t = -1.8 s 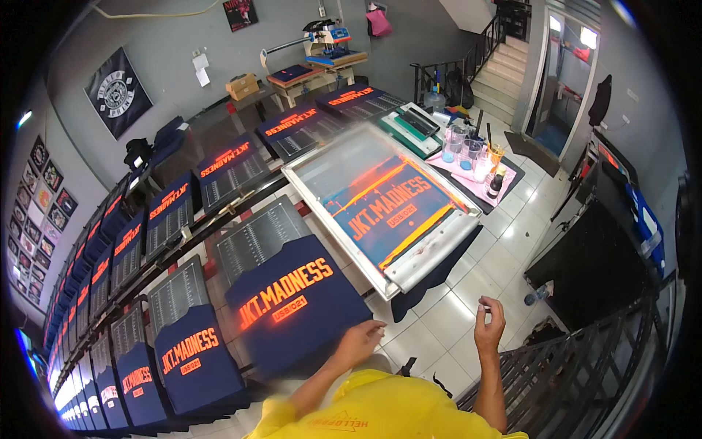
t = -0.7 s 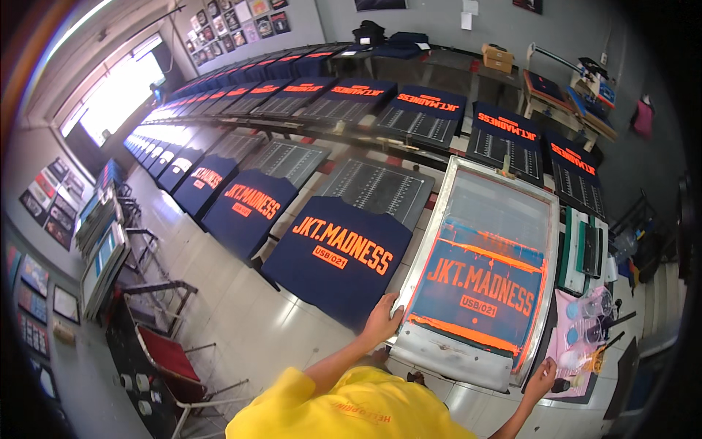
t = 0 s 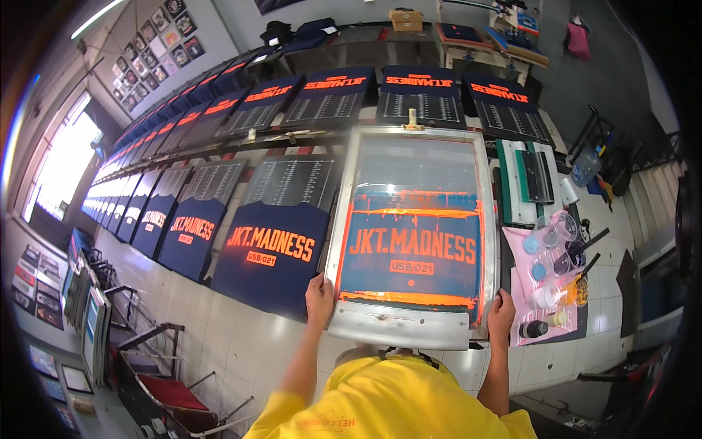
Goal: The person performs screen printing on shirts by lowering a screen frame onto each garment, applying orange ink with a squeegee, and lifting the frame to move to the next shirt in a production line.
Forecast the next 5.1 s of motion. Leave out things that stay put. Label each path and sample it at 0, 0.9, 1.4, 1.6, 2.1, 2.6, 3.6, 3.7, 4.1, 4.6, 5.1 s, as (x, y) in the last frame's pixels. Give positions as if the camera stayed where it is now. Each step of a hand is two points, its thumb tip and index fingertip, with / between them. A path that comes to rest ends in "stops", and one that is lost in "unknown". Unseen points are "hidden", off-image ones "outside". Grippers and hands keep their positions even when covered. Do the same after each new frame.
aluminum screen printing frame: (414, 228) (410, 231) (425, 233) (417, 231) (326, 248) (379, 252) (418, 257) (419, 254) (421, 250) stops
metal-handled squeegee: (399, 325) (399, 325) (405, 325) (397, 327) (324, 346) (375, 350) (397, 345) (398, 343) stops
left hand: (328, 280)/(327, 272) (329, 294)/(328, 288) (326, 274)/(327, 289) (307, 273)/(311, 285) (228, 315)/(228, 312) (272, 316)/(276, 320) (322, 289)/(321, 304) (324, 287)/(321, 301) (327, 285)/(324, 299) stops
right hand: (501, 299)/(503, 291) (505, 293)/(508, 283) (496, 295)/(497, 290) (489, 293)/(491, 287) (411, 287)/(409, 278) (461, 293)/(460, 286) (498, 318)/(499, 309) (498, 316)/(500, 307) (499, 311)/(501, 303) stops

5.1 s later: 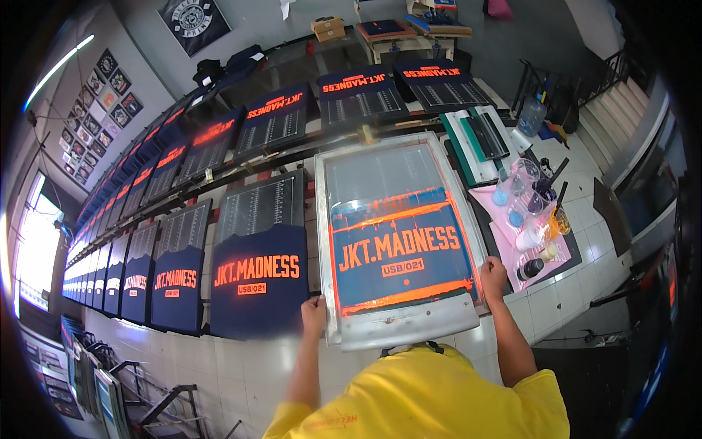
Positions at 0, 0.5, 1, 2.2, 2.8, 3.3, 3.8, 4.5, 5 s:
metal-handled squeegee: (409, 323) (406, 324) (403, 314) (413, 310) (402, 237) (392, 207) (387, 212) (402, 285) (410, 242)
left hand: (322, 295)/(322, 307) (318, 332)/(321, 340) (409, 340)/(417, 344) (403, 334)/(405, 346) (406, 333)/(409, 352) (409, 337)/(412, 352) stops
right hand: (487, 263)/(486, 259) (437, 339)/(427, 320) (436, 317)/(429, 307) (435, 311)/(432, 306) (422, 239)/(420, 228) (410, 210)/(405, 201) (406, 216)/(401, 207) (422, 286)/(419, 276) (433, 239)/(432, 232)

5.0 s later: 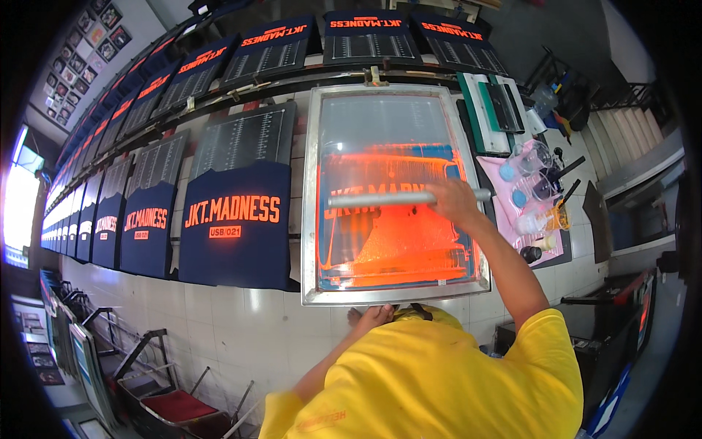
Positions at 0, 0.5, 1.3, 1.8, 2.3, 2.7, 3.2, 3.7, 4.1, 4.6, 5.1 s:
metal-handled squeegee: (406, 199) (401, 166) (404, 275) (405, 283) (404, 282) (404, 282) (404, 282) (404, 282) (404, 264) (404, 275) (403, 274)
left hand: (390, 304)/(389, 319) (386, 305)/(388, 315) (384, 302)/(382, 318) (392, 308)/(396, 313) (364, 322)/(366, 321) (300, 269)/(295, 260) (297, 269)/(296, 264) (324, 291)/(316, 275) (336, 279)/(341, 264) (336, 284)/(347, 270) (335, 287)/(347, 269)
right hand: (432, 201)/(432, 193) (423, 172)/(421, 162) (430, 280)/(429, 272) (419, 306)/(423, 282) (469, 258)/(474, 246) (482, 247)/(483, 240) (479, 248)/(480, 244) (464, 293)/(469, 265) (466, 275)/(466, 257) (467, 285)/(470, 275) (473, 281)/(471, 273)

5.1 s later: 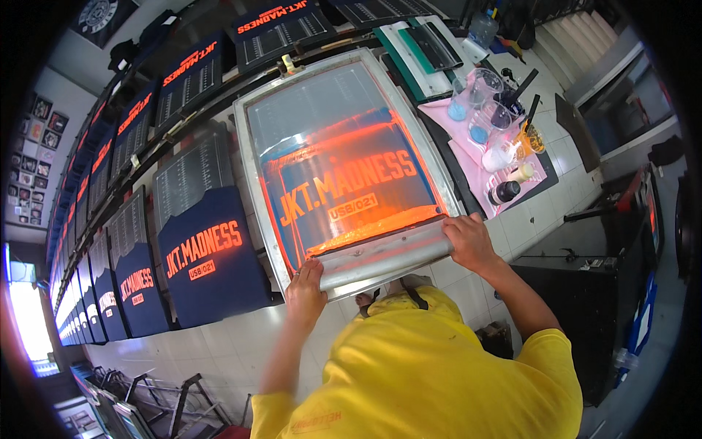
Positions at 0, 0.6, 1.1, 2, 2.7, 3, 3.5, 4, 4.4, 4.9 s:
metal-handled squeegee: (381, 254) (354, 183) (340, 177) (344, 195) (345, 190) (373, 256) (348, 185) (330, 144) (351, 197) (377, 264)
left hand: (315, 289)/(320, 268) (290, 219)/(294, 201) (273, 213)/(278, 199) (277, 224)/(281, 205) (274, 223)/(280, 206) (305, 284)/(310, 267) (281, 214)/(285, 197) (260, 179)/(267, 168) (270, 234)/(274, 214) (314, 302)/(318, 281)
right hand: (454, 239)/(449, 232) (417, 160)/(414, 152) (409, 150)/(405, 144) (411, 178)/(405, 167) (418, 171)/(411, 162) (444, 233)/(438, 225) (414, 167)/(408, 156) (404, 121)/(401, 118) (430, 174)/(430, 164) (438, 261)/(438, 244)

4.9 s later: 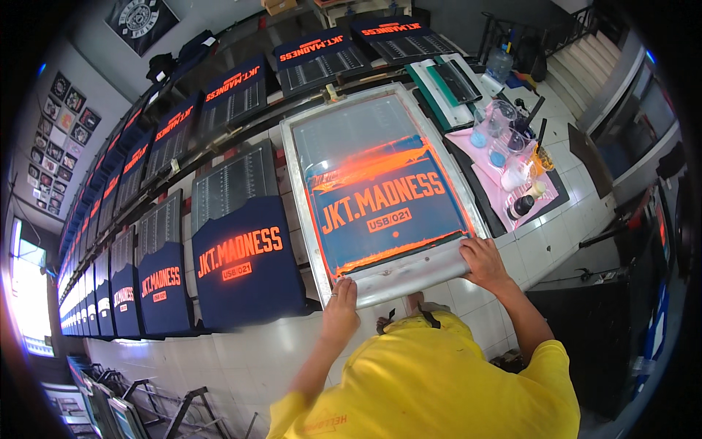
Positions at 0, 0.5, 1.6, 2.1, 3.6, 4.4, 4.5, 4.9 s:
aluminum screen printing frame: (378, 191) (378, 193) (373, 193) (278, 228) (255, 234) (254, 235) (255, 235) (246, 241)
metal-handled squeegee: (408, 272) (410, 273) (405, 283) (300, 320) (266, 313) stops
left hand: (347, 306)/(353, 285) (327, 284)/(316, 271) (303, 281)/(306, 281) (219, 313)/(224, 311) (202, 304)/(206, 302) (204, 305)/(208, 307) (204, 304)/(209, 308) (195, 313)/(200, 314)
right hand: (463, 269)/(463, 253) (479, 226)/(483, 216) (480, 213)/(481, 226) (378, 257)/(379, 263) (329, 263)/(335, 273) (326, 266)/(329, 274) (326, 266)/(330, 272) (289, 285)/(297, 276)

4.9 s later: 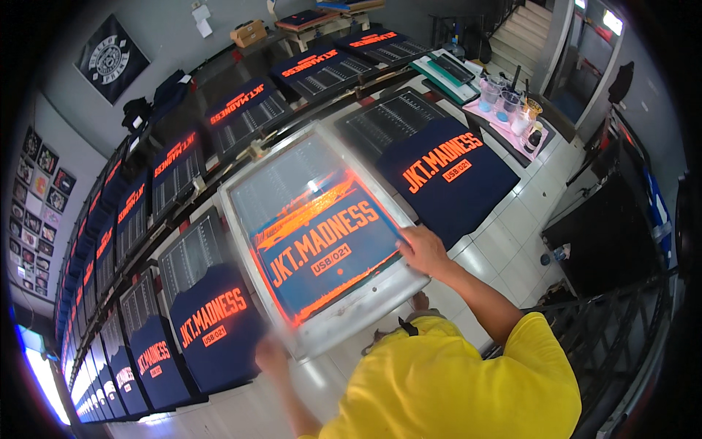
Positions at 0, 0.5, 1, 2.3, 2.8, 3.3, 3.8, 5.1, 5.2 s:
metal-handled squeegee: (362, 307) (364, 296) (370, 300) (305, 213) (348, 277) (320, 212) (332, 238) (368, 300) (368, 300)
left hand: (273, 337)/(277, 337) (358, 330)/(372, 330) (357, 326)/(371, 330) (368, 324)/(376, 331) (369, 323)/(378, 329) (369, 325)/(378, 332) (371, 327)/(379, 332) (284, 341)/(282, 336) (283, 338)/(279, 334)
right hand: (401, 249)/(402, 239) (382, 296)/(367, 286) (388, 298)/(378, 291) (315, 210)/(310, 203) (359, 270)/(353, 264) (334, 209)/(329, 202) (345, 237)/(343, 226) (424, 233)/(421, 223) (424, 230)/(421, 224)

